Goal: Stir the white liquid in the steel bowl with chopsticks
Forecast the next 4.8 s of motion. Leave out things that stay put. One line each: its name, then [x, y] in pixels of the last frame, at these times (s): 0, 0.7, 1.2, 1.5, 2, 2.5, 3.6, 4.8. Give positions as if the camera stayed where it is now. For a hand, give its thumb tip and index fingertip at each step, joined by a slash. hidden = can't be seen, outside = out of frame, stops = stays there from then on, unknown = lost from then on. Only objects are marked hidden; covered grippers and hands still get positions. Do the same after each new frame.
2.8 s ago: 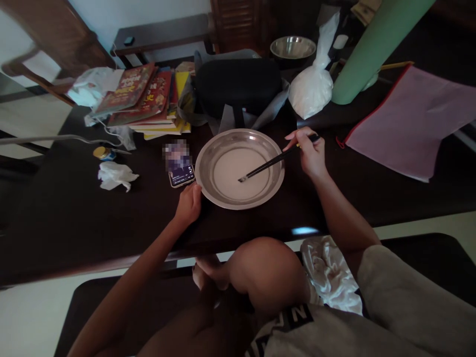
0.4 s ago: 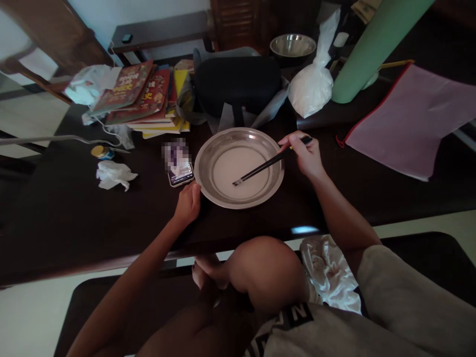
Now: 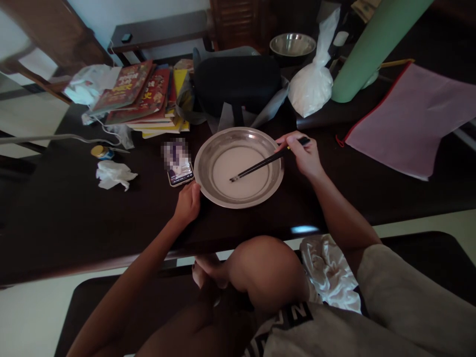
pair of black chopsticks: [270, 160] [273, 159] [269, 157] [270, 160] [271, 153] [281, 154] [278, 152] [281, 155]
right hand: [291, 136]/[279, 144] [294, 134]/[281, 143] [292, 136]/[281, 144] [290, 137]/[280, 146] [293, 136]/[281, 142] [302, 130]/[287, 139] stops

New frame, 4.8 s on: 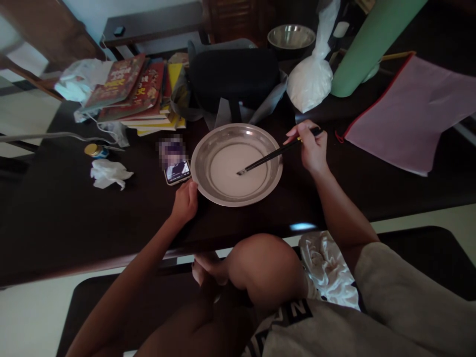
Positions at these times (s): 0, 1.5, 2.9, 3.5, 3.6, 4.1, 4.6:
pair of black chopsticks: [279, 152] [277, 152] [275, 148] [268, 155] [273, 148] [277, 152] [267, 156]
right hand: [299, 125]/[286, 138] [298, 125]/[284, 138] [297, 127]/[284, 137] [290, 132]/[278, 141] [295, 128]/[283, 137] [298, 125]/[284, 137] [291, 132]/[278, 137]

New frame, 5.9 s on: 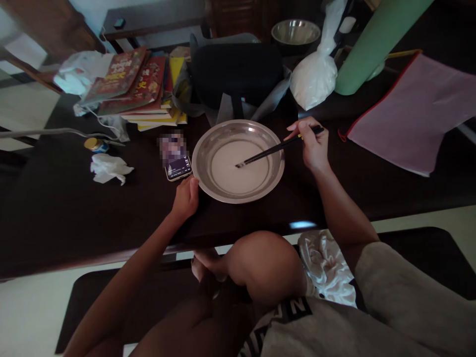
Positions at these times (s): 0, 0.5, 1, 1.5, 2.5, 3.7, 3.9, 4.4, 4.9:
pair of black chopsticks: [280, 147] [269, 152] [276, 145] [274, 152] [279, 148] [274, 152] [272, 148] [277, 151] [266, 154]
right hand: [301, 123]/[287, 133] [292, 129]/[279, 137] [298, 125]/[284, 134] [294, 127]/[282, 137] [299, 125]/[286, 136] [294, 129]/[282, 139] [294, 129]/[282, 137] [295, 125]/[286, 143] [287, 134]/[280, 148]

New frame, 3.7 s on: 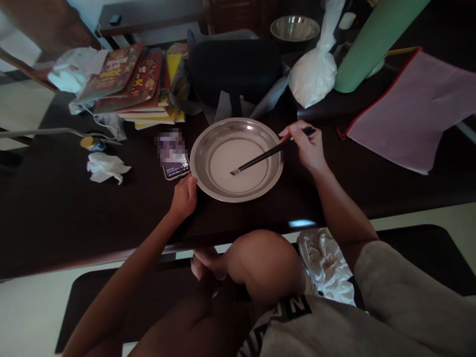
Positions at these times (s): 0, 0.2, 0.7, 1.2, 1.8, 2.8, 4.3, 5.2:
pair of black chopsticks: [273, 151] [271, 146] [276, 149] [265, 152] [282, 143] [271, 154] [280, 148] [273, 152]
right hand: [293, 127]/[281, 137] [293, 127]/[281, 135] [295, 123]/[285, 142] [286, 132]/[279, 146] [302, 119]/[290, 137] [290, 127]/[282, 144] [298, 122]/[286, 138] [292, 126]/[282, 141]

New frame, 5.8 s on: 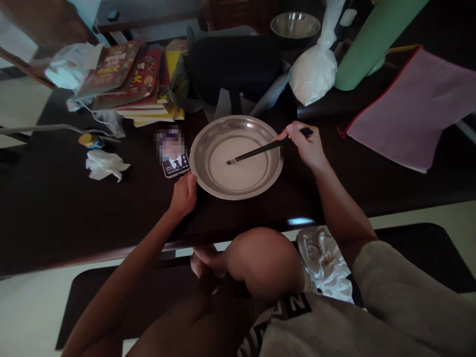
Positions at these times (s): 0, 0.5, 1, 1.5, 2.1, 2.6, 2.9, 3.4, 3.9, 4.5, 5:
pair of black chopsticks: [269, 147] [277, 145] [270, 139] [267, 135] [281, 137] [279, 144] [276, 140] [274, 146] [270, 148] [280, 142] [273, 149]
left hand: [194, 176]/[204, 178] [194, 176]/[203, 183] [194, 176]/[198, 187] [193, 175]/[198, 186] [194, 176]/[195, 184] [196, 179]/[169, 165] [197, 177]/[168, 165] [198, 173]/[175, 161] [194, 175]/[193, 187] [192, 175]/[197, 187] [192, 176]/[200, 183]
right hand: [289, 126]/[280, 140] [300, 120]/[285, 138] [286, 120]/[278, 135] [283, 112]/[274, 131] [298, 111]/[288, 132] [294, 116]/[286, 136] [290, 117]/[284, 134] [290, 119]/[284, 138] [285, 125]/[280, 140] [294, 114]/[288, 135] [288, 121]/[282, 139]

